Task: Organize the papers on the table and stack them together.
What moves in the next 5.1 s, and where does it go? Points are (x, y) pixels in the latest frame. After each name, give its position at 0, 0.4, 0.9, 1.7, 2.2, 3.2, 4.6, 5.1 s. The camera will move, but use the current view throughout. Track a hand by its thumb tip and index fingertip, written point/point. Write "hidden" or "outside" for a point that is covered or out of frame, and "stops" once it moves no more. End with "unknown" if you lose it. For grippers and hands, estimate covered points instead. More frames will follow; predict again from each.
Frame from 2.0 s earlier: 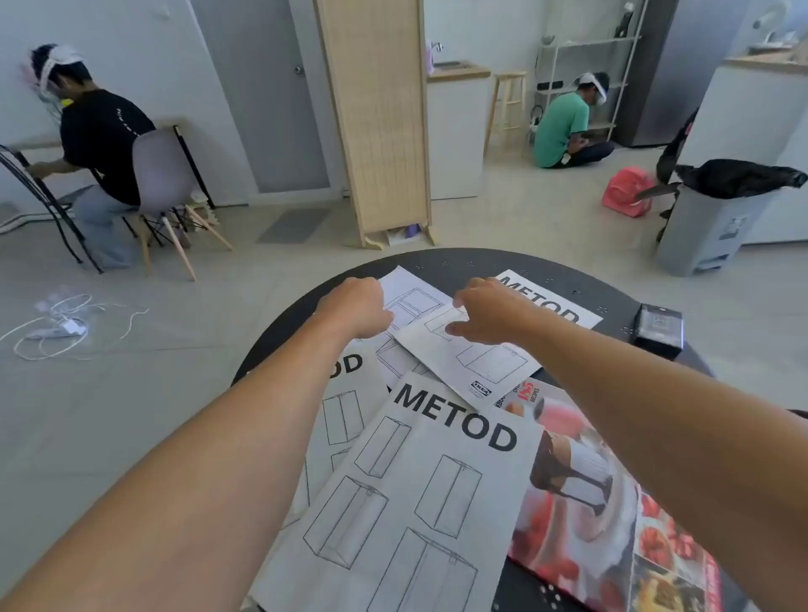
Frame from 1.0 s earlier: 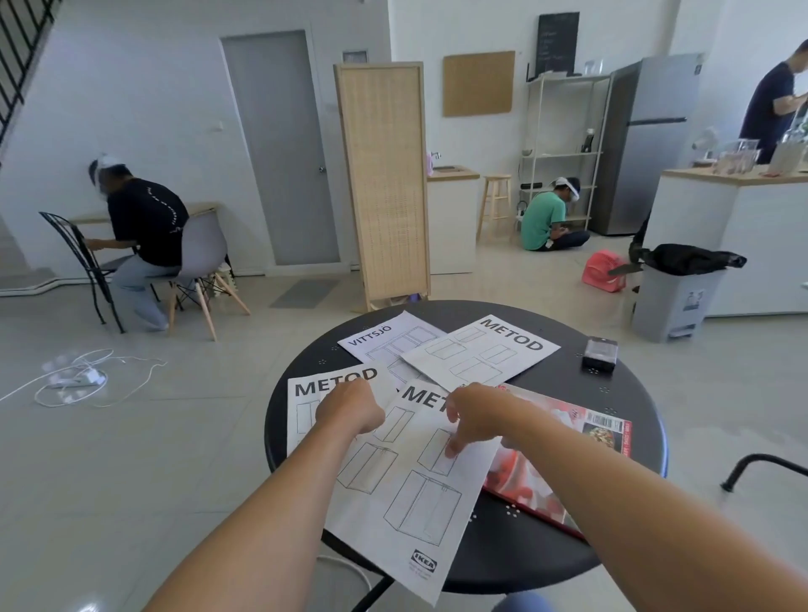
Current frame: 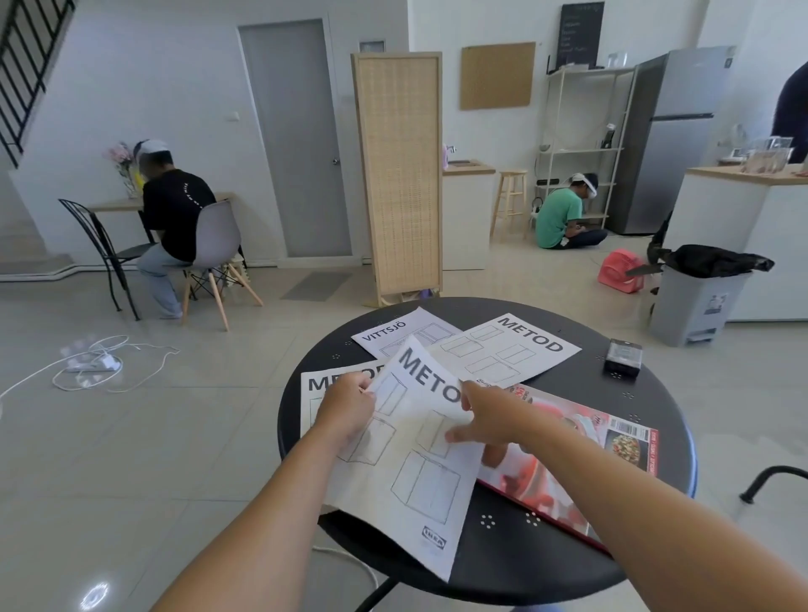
METOD instruction manual: (407, 452) (363, 424) (337, 438) (326, 434) (329, 400) stops
METOD instruction manual: (502, 352) (502, 352) (502, 352) (502, 352) (502, 352) (481, 326) (507, 338) (484, 348)
VITTSJÖ instruction manual: (401, 333) (401, 333) (401, 333) (401, 333) (401, 333) (401, 333) (421, 315) (383, 283)
left hand: (367, 393)/(376, 398) (296, 418)/(306, 415) (276, 441)/(280, 440) (301, 389)/(292, 383) (407, 369)/(407, 371) (446, 356)/(446, 347) (400, 338)/(403, 334) (361, 318)/(362, 309)
right hand: (447, 436)/(465, 404) (395, 428)/(413, 389) (381, 441)/(390, 413) (424, 379)/(439, 376) (478, 365)/(496, 364) (487, 339)/(501, 362) (525, 373)/(527, 346) (509, 382)/(506, 355)

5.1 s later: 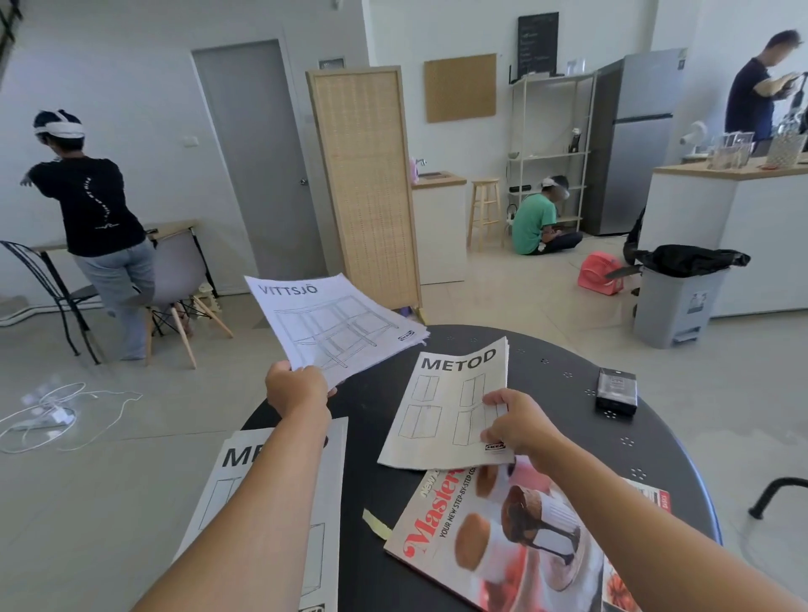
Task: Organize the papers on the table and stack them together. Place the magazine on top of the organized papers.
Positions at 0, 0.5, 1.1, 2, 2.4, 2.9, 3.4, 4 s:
METOD instruction manual: (452, 406) (445, 462) (474, 305) hidden hidden hidden hidden hidden
VITTSJÖ instruction manual: (332, 328) (445, 402) (429, 383) (270, 512) (267, 525) (251, 528) stops
Masterclass cooking magazine: (524, 530) (524, 530) (524, 530) (524, 530) (524, 530) (524, 530) (537, 547) (499, 500)
left hand: (304, 376)/(307, 363) (380, 429)/(398, 425) (383, 392)/(383, 394) (190, 537)/(193, 531) (170, 557)/(170, 555) (333, 504)/(334, 517) (408, 540)/(391, 556) (448, 474)/(435, 471)
right hand: (487, 440)/(483, 403) (482, 401)/(486, 413) (484, 398)/(484, 376) (328, 526)/(330, 509) (321, 520)/(344, 484) (449, 476)/(466, 428) (486, 491)/(508, 447) (491, 448)/(534, 419)

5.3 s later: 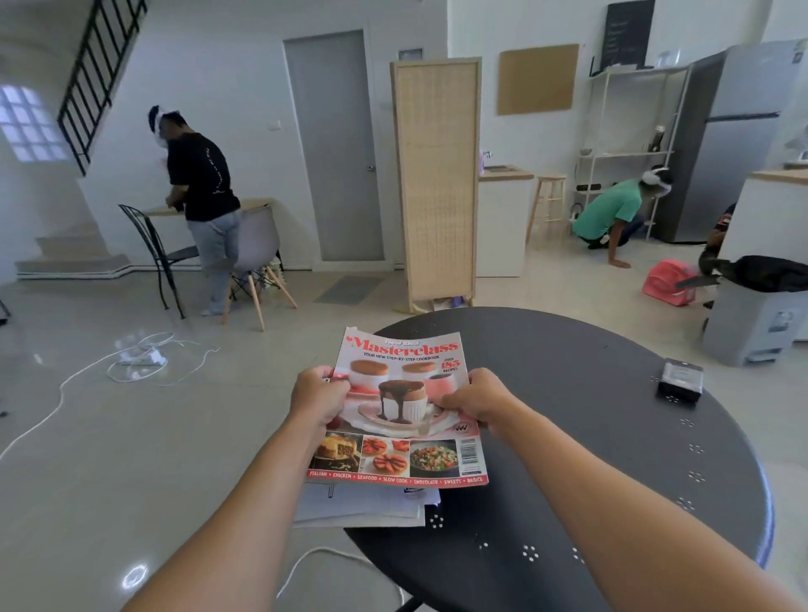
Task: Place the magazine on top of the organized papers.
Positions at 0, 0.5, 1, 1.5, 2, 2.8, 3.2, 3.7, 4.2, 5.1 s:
VITTSJÖ instruction manual: (360, 502) (360, 502) (335, 433) (309, 364) (284, 293) (385, 230) (400, 257) hidden hidden hidden
Masterclass cooking magazine: (400, 406) (355, 436) (349, 441) (331, 441) (348, 385) (466, 341) (494, 336) (500, 345) (497, 349) (489, 327)
left hand: (343, 383)/(350, 377) (310, 417)/(314, 422) (309, 421)/(311, 424) (298, 426)/(300, 415) (312, 359)/(314, 335) (412, 325)/(407, 293) (434, 330)/(436, 301) (452, 313)/(412, 252) (458, 294)/(431, 232) (438, 303)/(429, 278)
right hand: (436, 403)/(445, 397) (401, 424)/(414, 420) (389, 431)/(410, 408) (376, 433)/(391, 410) (393, 366)/(428, 354) (517, 299)/(504, 291) (536, 306)/(538, 289) (527, 302)/(560, 254) (524, 288)/(549, 254) (525, 299)/(532, 277)

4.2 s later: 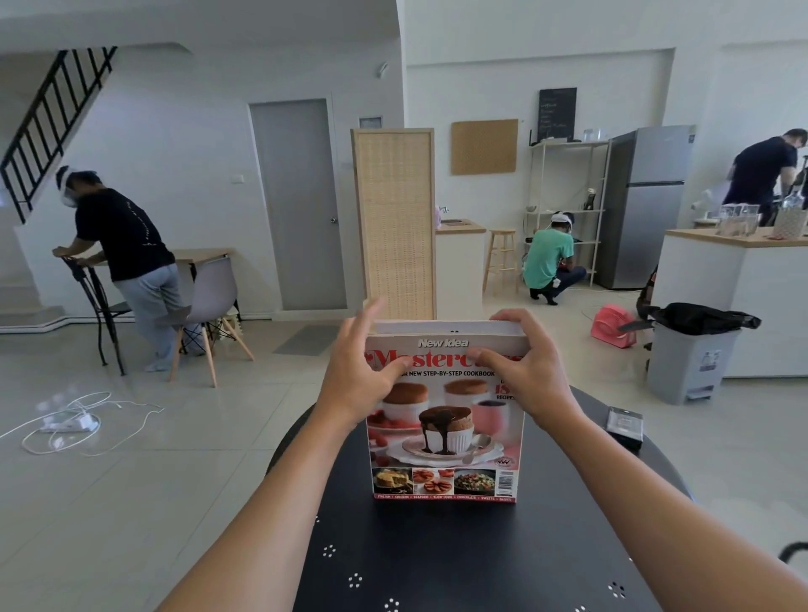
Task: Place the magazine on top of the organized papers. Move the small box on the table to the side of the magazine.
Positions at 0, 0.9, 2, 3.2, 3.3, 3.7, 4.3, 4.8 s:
Masterclass cooking magazine: (443, 419) (438, 393) (411, 414) (396, 427) stops
left hand: (410, 357)/(382, 298) (393, 364)/(383, 339) (364, 421)/(365, 421) (359, 426)/(365, 406) (359, 428)/(364, 409) (397, 407)/(386, 390) (433, 406)/(421, 388) (432, 413)/(420, 395)
right hand: (471, 351)/(493, 318) (474, 359)/(479, 338) (454, 405)/(452, 402) (426, 419)/(434, 406) (427, 420)/(433, 403) (497, 406)/(513, 382) (604, 439)/(616, 395) (609, 447)/(608, 400)

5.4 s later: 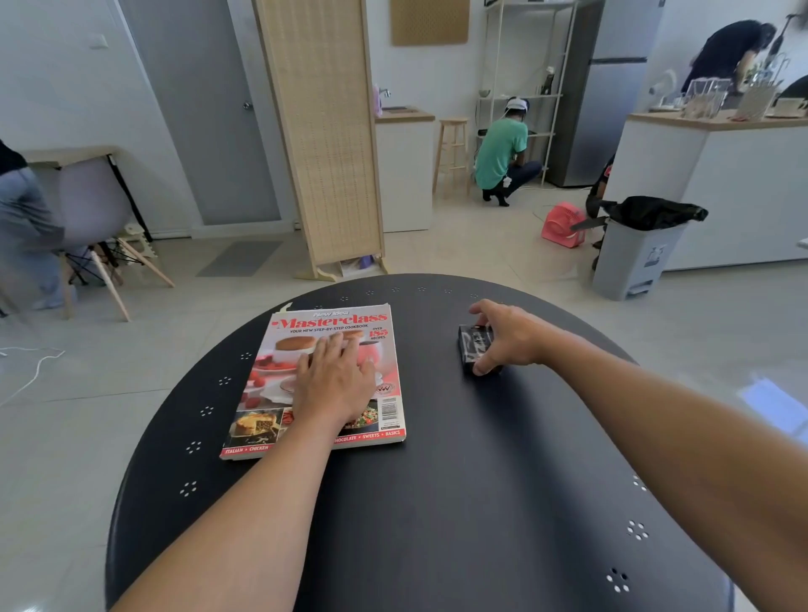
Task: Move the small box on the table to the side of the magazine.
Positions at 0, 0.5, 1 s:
small black box: (477, 350) (422, 355) (422, 356)
right hand: (472, 372)/(472, 309) (419, 380)/(419, 311) (411, 380)/(412, 297)

